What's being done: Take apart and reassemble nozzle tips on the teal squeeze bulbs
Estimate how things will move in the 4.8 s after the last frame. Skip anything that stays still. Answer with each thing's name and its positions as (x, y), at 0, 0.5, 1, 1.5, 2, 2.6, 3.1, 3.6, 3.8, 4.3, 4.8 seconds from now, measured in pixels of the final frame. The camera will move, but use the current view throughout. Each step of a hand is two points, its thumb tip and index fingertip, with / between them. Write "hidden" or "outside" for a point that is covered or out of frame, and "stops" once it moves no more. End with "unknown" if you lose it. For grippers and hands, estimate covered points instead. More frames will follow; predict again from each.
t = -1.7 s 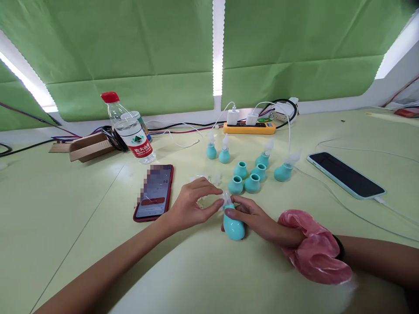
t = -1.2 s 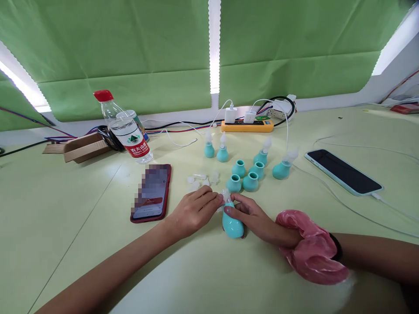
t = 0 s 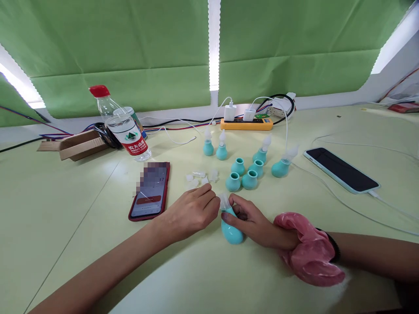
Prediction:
teal squeeze bulb: (232, 228) (233, 224) (235, 219) (237, 227) (237, 249) (247, 191) (241, 150) (244, 155) stops
teal squeeze bulb: (208, 148) (208, 148) (208, 148) (208, 148) (208, 148) (208, 148) (208, 148) (207, 147) (203, 138) (234, 213) (228, 210)
clear plastic nozzle body: (225, 203) (226, 197) (230, 191) (223, 213) (219, 226) (221, 204) hidden hidden hidden hidden hidden
clear plastic nozzle body: (208, 138) (208, 138) (208, 138) (208, 138) (208, 138) (208, 138) (208, 138) (207, 136) (195, 126) (221, 195) (211, 196)
translucent white nozzle tip: (208, 133) (208, 133) (208, 133) (208, 133) (208, 133) (208, 133) (208, 133) (206, 129) (190, 120) (213, 186) hidden
left hand: (216, 205)/(210, 211) (220, 202)/(223, 200) (210, 185)/(212, 187) (222, 200)/(221, 204) (229, 205)/(212, 228) (225, 208)/(220, 179) (219, 192)/(218, 180) (209, 131)/(209, 130) (199, 124)/(200, 129) (217, 185)/(218, 193) (201, 191)/(211, 180)
right hand: (223, 215)/(236, 217) (225, 208)/(235, 213) (229, 202)/(233, 207) (223, 226)/(235, 232) (229, 258)/(233, 255) (243, 204)/(235, 190) (237, 149)/(239, 146) (244, 140)/(244, 136) (259, 139)/(256, 123) (225, 201)/(224, 200) (222, 209)/(216, 200)

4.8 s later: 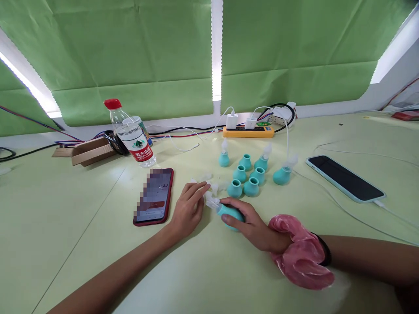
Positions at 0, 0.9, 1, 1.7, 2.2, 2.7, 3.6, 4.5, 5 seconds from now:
teal squeeze bulb: (230, 216) (233, 213) (233, 214) (233, 216) (230, 219) (231, 254) (194, 166) stops
teal squeeze bulb: (224, 160) (224, 160) (224, 160) (224, 160) (224, 160) (224, 160) hidden (209, 233) (206, 231)
clear plastic nozzle body: (213, 202) (216, 205) (216, 205) (215, 206) (207, 216) (203, 213) hidden hidden hidden
clear plastic nozzle body: (224, 150) (224, 150) (224, 150) (224, 150) (224, 150) (224, 150) hidden (216, 223) (208, 206)
translucent white nozzle tip: (225, 144) (225, 144) (225, 144) (225, 144) (225, 144) (225, 144) hidden (217, 215) hidden
left hand: (204, 197)/(213, 187) (212, 206)/(217, 204) (211, 206)/(216, 207) (205, 202)/(210, 204) (203, 195)/(208, 193) (214, 202)/(201, 227) (211, 206)/(213, 190) (219, 226)/(216, 231) (207, 214)/(214, 213)
right hand: (223, 216)/(218, 206) (226, 215)/(226, 207) (226, 215)/(225, 208) (223, 217)/(224, 209) (219, 228)/(217, 214) (224, 257)/(221, 250) (183, 160)/(194, 157) (204, 213)/(219, 217) (207, 184)/(222, 193)

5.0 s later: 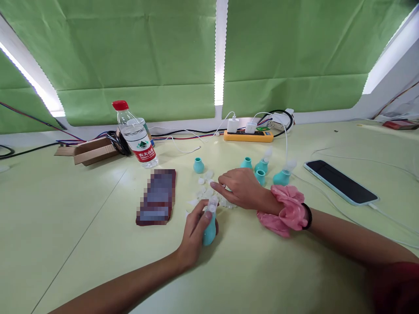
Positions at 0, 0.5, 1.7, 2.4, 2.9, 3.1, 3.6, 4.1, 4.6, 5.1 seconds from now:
teal squeeze bulb: (209, 230) (219, 230) (222, 233) (212, 237) (212, 239) (212, 237) (214, 230) stops
clear plastic nozzle body: (212, 206) (210, 207) (209, 211) (214, 206) (215, 209) (214, 209) (204, 207) (207, 210) (208, 213) (207, 209)
left hand: (212, 213)/(218, 212) (216, 210)/(214, 209) (217, 220)/(212, 219) (215, 215)/(220, 220) (218, 216)/(223, 219) (217, 217)/(220, 218) (208, 214)/(209, 210) (214, 221)/(211, 215) (215, 225)/(213, 218) (212, 218)/(210, 214)
right hand: (211, 184)/(225, 193) (217, 207)/(214, 205) (219, 213)/(216, 216) (224, 215)/(221, 216) (224, 216)/(220, 217) (223, 212)/(219, 216) (213, 207)/(209, 207) (218, 211)/(216, 216) (221, 212)/(220, 219) (220, 208)/(220, 215)

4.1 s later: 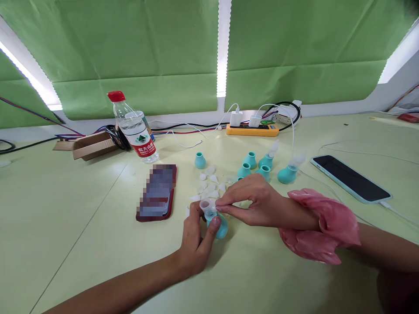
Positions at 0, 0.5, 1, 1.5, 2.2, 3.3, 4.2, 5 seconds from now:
teal squeeze bulb: (219, 227) (221, 230) (219, 230) (219, 229) (216, 220) (229, 234) (222, 160) (222, 160)
teal squeeze bulb: (265, 162) (265, 162) (265, 162) (265, 162) (265, 162) (265, 162) hidden (265, 140)
clear plastic nozzle body: (208, 208) (209, 212) (208, 207) (207, 206) (211, 198) hidden hidden hidden
clear plastic nozzle body: (271, 153) (271, 153) (271, 153) (271, 153) (271, 153) (271, 153) hidden (285, 127)
translucent white nozzle tip: (274, 147) (274, 147) (274, 147) (274, 147) (274, 147) (274, 147) hidden (297, 121)
left hand: (215, 219)/(213, 213) (217, 224)/(214, 216) (214, 217)/(211, 212) (214, 216)/(210, 211) (217, 208)/(218, 209) (238, 241)/(241, 229) (265, 250)/(276, 241) (226, 202)/(226, 202)
right hand: (220, 209)/(218, 214) (223, 212)/(222, 218) (222, 207)/(222, 214) (219, 205)/(216, 208) (224, 186)/(223, 192) (215, 183)/(225, 186) (227, 139)/(230, 132) (275, 134)/(283, 134)

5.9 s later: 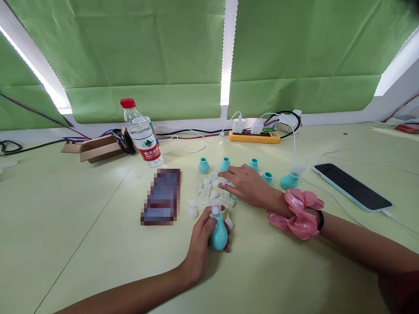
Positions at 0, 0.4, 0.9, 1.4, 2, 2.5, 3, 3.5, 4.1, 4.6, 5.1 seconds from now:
teal squeeze bulb: (219, 234) (226, 236) (224, 229) (214, 214) (215, 213) (218, 215) (217, 215) (217, 216) (218, 216) (216, 214) (210, 220)
clear plastic nozzle body: (216, 212) (217, 212) (207, 216) (208, 228) (211, 233) (214, 231) (210, 225) (214, 229) (214, 229) (213, 224) (214, 217)
left hand: (217, 215)/(224, 214) (223, 218)/(221, 216) (221, 223)/(212, 220) (217, 222)/(206, 220) (220, 224)/(208, 221) (223, 225)/(213, 221) (223, 224)/(212, 220) (222, 225)/(214, 221) (223, 225)/(214, 221) (222, 222)/(213, 218) (217, 220)/(211, 216)
right hand: (220, 185)/(221, 179) (222, 212)/(220, 209) (217, 219)/(212, 219) (215, 227)/(213, 225) (221, 227)/(215, 228) (226, 227)/(221, 228) (226, 227)/(224, 229) (225, 225)/(221, 227) (229, 226)/(227, 229) (226, 223)/(219, 223) (227, 217)/(228, 219)

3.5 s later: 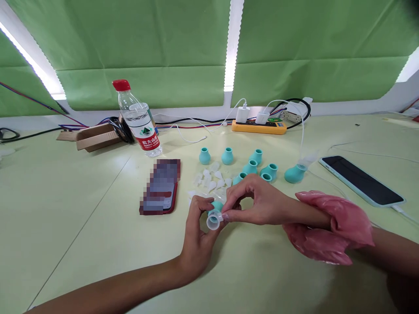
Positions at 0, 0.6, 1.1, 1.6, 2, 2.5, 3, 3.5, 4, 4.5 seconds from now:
teal squeeze bulb: (217, 208) (218, 208) (216, 206) (210, 212) (210, 215) (223, 236) (228, 247) (217, 221) (245, 139) (243, 155)
clear plastic nozzle body: (213, 221) (214, 221) (213, 216) (213, 208) (208, 198) (235, 213) (237, 181) hidden hidden hidden
left hand: (223, 217)/(214, 213) (223, 217)/(214, 213) (223, 215)/(213, 210) (218, 212)/(211, 208) (217, 210)/(218, 208) (236, 232)/(234, 241) (244, 264)/(243, 254) (236, 225)/(218, 215) (232, 230)/(238, 201) (226, 223)/(234, 198)
right hand: (226, 218)/(221, 220) (230, 219)/(228, 223) (227, 216)/(220, 215) (228, 209)/(229, 212) (227, 183)/(225, 186) (223, 216)/(244, 221) (229, 178)/(247, 192) (224, 217)/(219, 206) (245, 139)/(253, 135) (270, 138)/(267, 128)

